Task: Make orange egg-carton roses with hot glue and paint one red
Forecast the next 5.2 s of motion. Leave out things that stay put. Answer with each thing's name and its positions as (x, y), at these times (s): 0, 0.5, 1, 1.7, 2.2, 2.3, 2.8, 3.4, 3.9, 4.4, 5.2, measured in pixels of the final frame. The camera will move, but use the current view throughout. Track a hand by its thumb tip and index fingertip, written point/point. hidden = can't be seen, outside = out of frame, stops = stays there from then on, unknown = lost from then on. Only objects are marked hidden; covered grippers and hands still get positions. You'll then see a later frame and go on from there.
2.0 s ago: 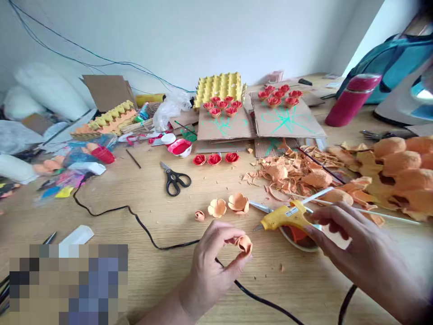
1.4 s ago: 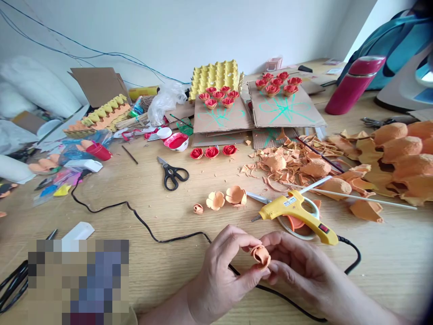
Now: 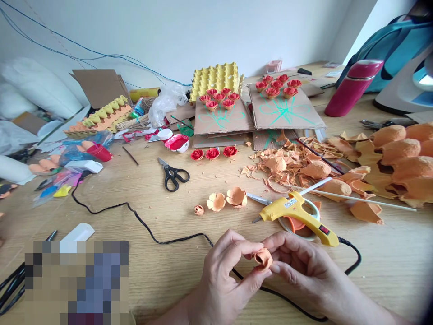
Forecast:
orange egg-carton rosebud: (263, 258) (263, 258) (264, 258) (263, 263) (263, 263) (263, 263) (262, 262) (261, 264) (261, 267) (262, 265) (262, 264)
left hand: (265, 264)/(268, 257) (269, 265)/(268, 252) (267, 261)/(269, 256) (260, 264)/(269, 268) (260, 262)/(265, 267) (260, 262)/(264, 265) (260, 262)/(264, 268) (264, 264)/(265, 268) (262, 270)/(266, 272) (260, 267)/(267, 266) (261, 266)/(269, 263)
right hand: (272, 262)/(264, 259) (271, 260)/(266, 260) (270, 260)/(268, 262) (270, 265)/(268, 264) (272, 266)/(269, 262) (272, 267)/(269, 261) (272, 265)/(265, 252) (271, 264)/(263, 259) (272, 268)/(264, 255) (272, 267)/(262, 252) (273, 265)/(262, 248)

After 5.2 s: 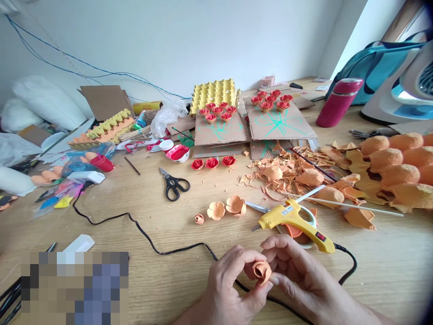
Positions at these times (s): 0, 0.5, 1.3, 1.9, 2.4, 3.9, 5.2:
orange egg-carton rosebud: (262, 272) (261, 271) (261, 270) (260, 270) (260, 269) (259, 270) (243, 259)
left hand: (260, 275)/(268, 270) (262, 274)/(265, 268) (262, 271)/(263, 263) (259, 276)/(262, 262) (261, 276)/(261, 264) (258, 273)/(264, 272) (249, 263)/(247, 264)
right hand: (272, 272)/(261, 256) (271, 274)/(261, 259) (270, 272)/(260, 261) (271, 273)/(260, 262) (271, 273)/(259, 263) (270, 272)/(258, 264) (252, 261)/(242, 255)

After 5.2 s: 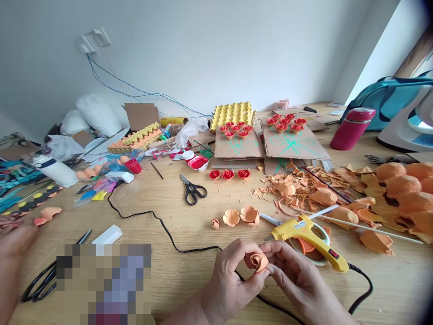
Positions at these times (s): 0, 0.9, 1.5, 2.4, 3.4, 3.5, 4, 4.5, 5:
orange egg-carton rosebud: (258, 262) (260, 266) (260, 265) (259, 265) (260, 266) (260, 264) (265, 263) (266, 263) (267, 271)
left hand: (263, 267)/(262, 266) (268, 273)/(265, 274) (266, 272)/(265, 271) (266, 272)/(264, 269) (266, 273)/(264, 264) (267, 273)/(264, 266) (255, 277)/(259, 256) (257, 268)/(263, 251) (267, 281)/(272, 265)
right hand: (267, 263)/(257, 258) (268, 270)/(259, 265) (268, 269)/(258, 265) (268, 271)/(257, 265) (267, 270)/(256, 261) (267, 268)/(256, 261) (272, 268)/(259, 258) (274, 269)/(260, 270) (279, 273)/(264, 284)

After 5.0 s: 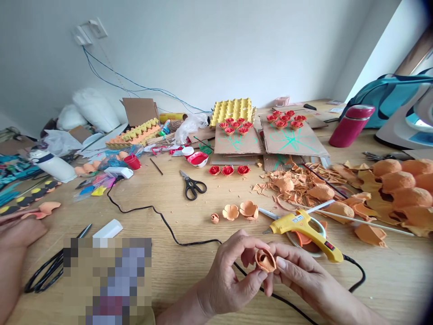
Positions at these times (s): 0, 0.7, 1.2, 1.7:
orange egg-carton rosebud: (265, 261) (245, 240) (229, 221) (232, 223)
yellow hot glue gun: (302, 225) (294, 222) (299, 224) (292, 221)
left hand: (265, 270)/(270, 255) (246, 246)/(245, 234) (233, 223)/(231, 219) (235, 226)/(234, 222)
right hand: (276, 262)/(262, 274) (301, 231)/(302, 240) (295, 233)/(308, 233) (289, 231)/(302, 231)

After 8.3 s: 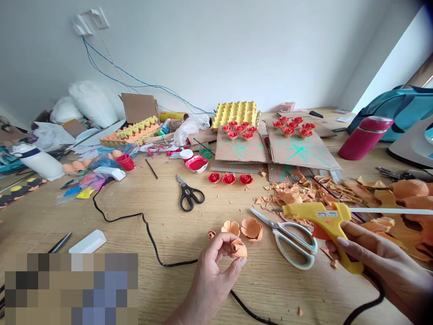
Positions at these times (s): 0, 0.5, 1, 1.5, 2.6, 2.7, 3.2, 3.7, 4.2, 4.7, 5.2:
orange egg-carton rosebud: (237, 249) (258, 242) (245, 241) (265, 268) (271, 279) (272, 279) (274, 280) (266, 266) (258, 258) (268, 269) (273, 277)
yellow hot glue gun: (326, 219) (325, 218) (307, 225) (295, 232) (305, 237) stops
left hand: (241, 258)/(241, 250) (256, 251)/(263, 242) (242, 245)/(249, 239) (261, 282)/(271, 272) (271, 288)/(272, 276) (271, 288)/(273, 277) (272, 290)/(276, 279) (268, 276)/(260, 261) (256, 267)/(254, 257) (265, 278)/(265, 264) (273, 283)/(274, 272)
right hand: (335, 236)/(329, 234) (335, 232)/(323, 234) (313, 240)/(307, 233) (309, 242)/(304, 238) (281, 287)/(274, 282) (282, 287)/(275, 284) (284, 288)/(278, 288) (286, 284)/(283, 281) (311, 255)/(308, 246) (294, 272)/(289, 265) (284, 282)/(280, 280)

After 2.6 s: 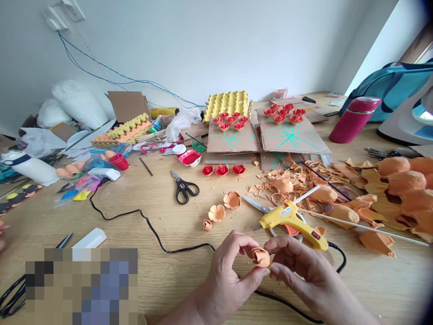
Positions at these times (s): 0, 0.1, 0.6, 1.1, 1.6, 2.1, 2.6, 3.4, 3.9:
orange egg-carton rosebud: (260, 257) (261, 257) (263, 259) (255, 247) (249, 240) (258, 249) (262, 256) (257, 250) (242, 236)
left hand: (261, 265)/(259, 255) (260, 266)/(261, 255) (261, 267)/(263, 257) (257, 256)/(250, 243) (247, 249)/(245, 240) (255, 257)/(254, 245) (263, 261)/(262, 251) (254, 256)/(257, 247) (243, 241)/(240, 231)
right hand: (269, 264)/(264, 260) (269, 264)/(264, 262) (272, 264)/(267, 265) (274, 261)/(271, 259) (298, 234)/(294, 226) (280, 250)/(276, 244) (271, 259)/(268, 258) (294, 233)/(297, 226) (292, 231)/(297, 226)

